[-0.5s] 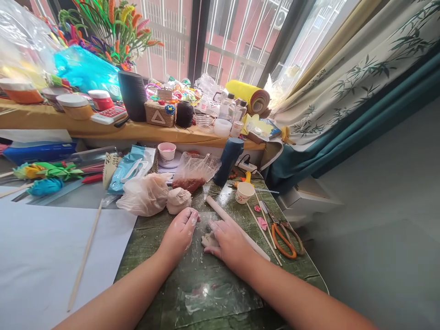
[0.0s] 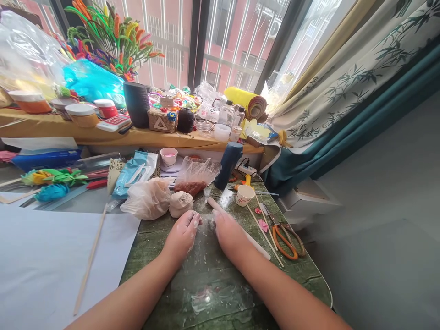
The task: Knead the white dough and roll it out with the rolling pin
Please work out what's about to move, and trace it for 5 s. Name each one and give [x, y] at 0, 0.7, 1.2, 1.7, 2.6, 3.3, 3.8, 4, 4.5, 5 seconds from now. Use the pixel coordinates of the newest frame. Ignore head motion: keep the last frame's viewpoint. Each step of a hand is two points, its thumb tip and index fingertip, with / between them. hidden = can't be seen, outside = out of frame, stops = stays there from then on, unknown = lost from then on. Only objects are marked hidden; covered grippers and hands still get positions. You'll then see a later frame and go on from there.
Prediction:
small piece of white dough: [213, 223] [214, 245] [211, 234] [215, 215] [229, 234] [230, 241] [230, 248] [228, 249] [232, 246] [220, 250]
left hand: [200, 215]/[200, 226] [217, 267]/[224, 232] [209, 242]/[217, 230] [213, 225]/[217, 217] [224, 246]/[239, 241] [220, 247]/[220, 235] [220, 255]/[226, 247] [220, 257]/[226, 255] [201, 224]/[205, 226] [196, 216]/[200, 221]
right hand: [217, 224]/[210, 213] [220, 230]/[218, 225] [234, 228]/[231, 223] [233, 252]/[223, 243] [238, 248]/[234, 227] [238, 247]/[230, 230] [229, 223]/[217, 232] [224, 222]/[216, 234] [232, 222]/[236, 245] [214, 247]/[208, 227]

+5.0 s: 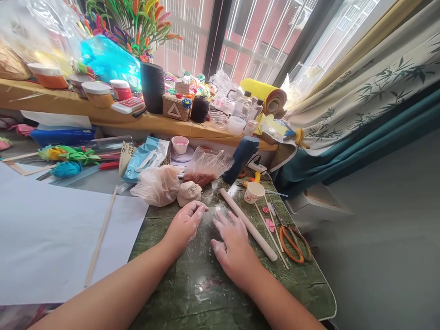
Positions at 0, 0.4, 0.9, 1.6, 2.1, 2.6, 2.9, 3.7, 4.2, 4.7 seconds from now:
small piece of white dough: [228, 244] [217, 246] hidden hidden [216, 249] [214, 247] [217, 261] [237, 239] hidden hidden
left hand: [205, 207]/[208, 213] [202, 206]/[204, 212] [189, 201]/[192, 210] [196, 203]/[197, 213] [199, 203]/[198, 215] [202, 206]/[203, 218] [215, 220]/[209, 231] [210, 214]/[208, 227] [229, 250]/[228, 242] [217, 220]/[210, 229]
right hand: [221, 240]/[216, 219] [221, 207]/[220, 220] [203, 217]/[201, 220] [207, 218]/[201, 215] [204, 220]/[203, 220] [210, 257]/[209, 236] [211, 261]/[213, 253] [241, 216]/[246, 240] [242, 230]/[213, 248] [248, 226]/[240, 231]

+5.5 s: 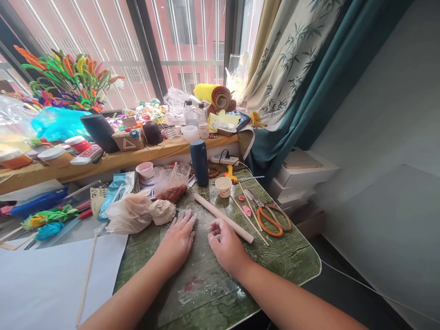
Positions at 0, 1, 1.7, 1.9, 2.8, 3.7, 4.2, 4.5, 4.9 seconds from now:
small piece of white dough: hidden [196, 244] [201, 239] [193, 235] hidden hidden hidden hidden [202, 242]
left hand: [193, 235]/[198, 218] [182, 220]/[204, 212] [196, 230]/[196, 229] [192, 224]/[200, 224] [200, 238]/[202, 221] [184, 255]/[193, 252] [179, 233]/[189, 231] [195, 263]/[205, 226] [195, 245]/[204, 221]
right hand: [210, 236]/[210, 229] [186, 259]/[196, 247] [197, 243]/[200, 241] [196, 241]/[189, 229] [200, 228]/[195, 245] unknown

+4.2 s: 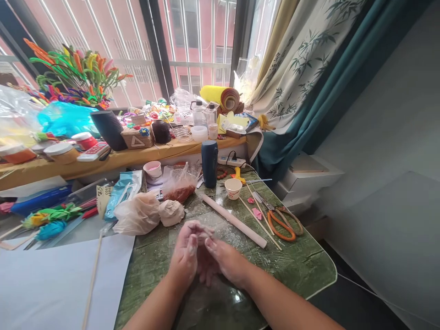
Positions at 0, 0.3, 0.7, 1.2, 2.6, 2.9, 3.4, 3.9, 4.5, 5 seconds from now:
small piece of white dough: hidden hidden [219, 244] [227, 248] hidden hidden [192, 246] [203, 243] [218, 239] hidden
left hand: [197, 234]/[204, 233] [216, 267]/[222, 228] [213, 247]/[220, 223] [228, 257]/[235, 246] unknown
right hand: [205, 241]/[198, 260] [214, 241]/[193, 252] [209, 244]/[204, 232] [219, 224]/[212, 236] [208, 241]/[197, 222] [220, 228]/[215, 222] [219, 224]/[217, 224] [214, 222]/[201, 227] [221, 216]/[226, 235] [222, 217]/[205, 229]

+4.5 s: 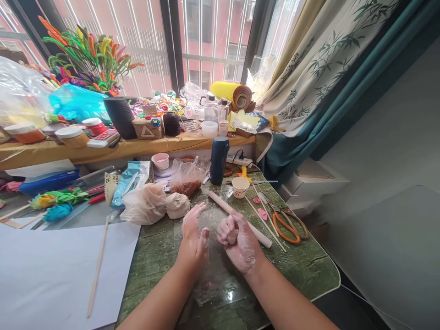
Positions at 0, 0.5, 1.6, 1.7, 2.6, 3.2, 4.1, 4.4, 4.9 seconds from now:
small piece of white dough: [228, 233] hidden [221, 240] [227, 241] [214, 237] [220, 245] stops
wooden rolling pin: [240, 219] [240, 219] [240, 219] [240, 219] [240, 211] [223, 238] [215, 237] [215, 238] [218, 240]
left hand: [206, 229]/[205, 208] [224, 245]/[226, 226] [216, 244]/[219, 211] [211, 233]/[215, 215] [219, 243]/[223, 232] [216, 224]/[219, 223] [208, 224]/[206, 221] [208, 226]/[204, 230] [205, 233]/[198, 244]
right hand: [231, 211]/[235, 230] [232, 212]/[214, 223] [227, 218]/[219, 232] [228, 218]/[227, 238] [246, 222]/[241, 221] [238, 246]/[229, 236] [227, 240]/[223, 236] [228, 241]/[222, 235] [234, 246]/[227, 238]

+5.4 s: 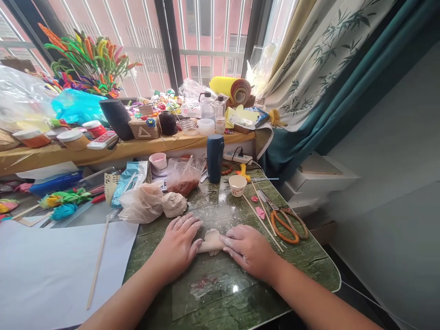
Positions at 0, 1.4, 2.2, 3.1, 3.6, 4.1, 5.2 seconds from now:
small piece of white dough: [213, 240] [213, 240] [213, 240] [213, 240] [213, 240] [213, 240] [211, 250]
wooden rolling pin: [210, 245] [207, 236] [211, 255] [210, 253] [207, 236] [207, 249] [182, 222]
left hand: [198, 240]/[204, 226] [196, 222]/[193, 225] [206, 267]/[207, 240] [204, 276]/[206, 244] [201, 228]/[196, 218] [201, 253]/[200, 235] [189, 242]/[194, 232]
right hand: [226, 251]/[218, 242] [223, 219]/[223, 213] [226, 255]/[221, 231] [224, 264]/[221, 234] [214, 226]/[218, 205] [220, 247]/[219, 222] [212, 240]/[207, 222]

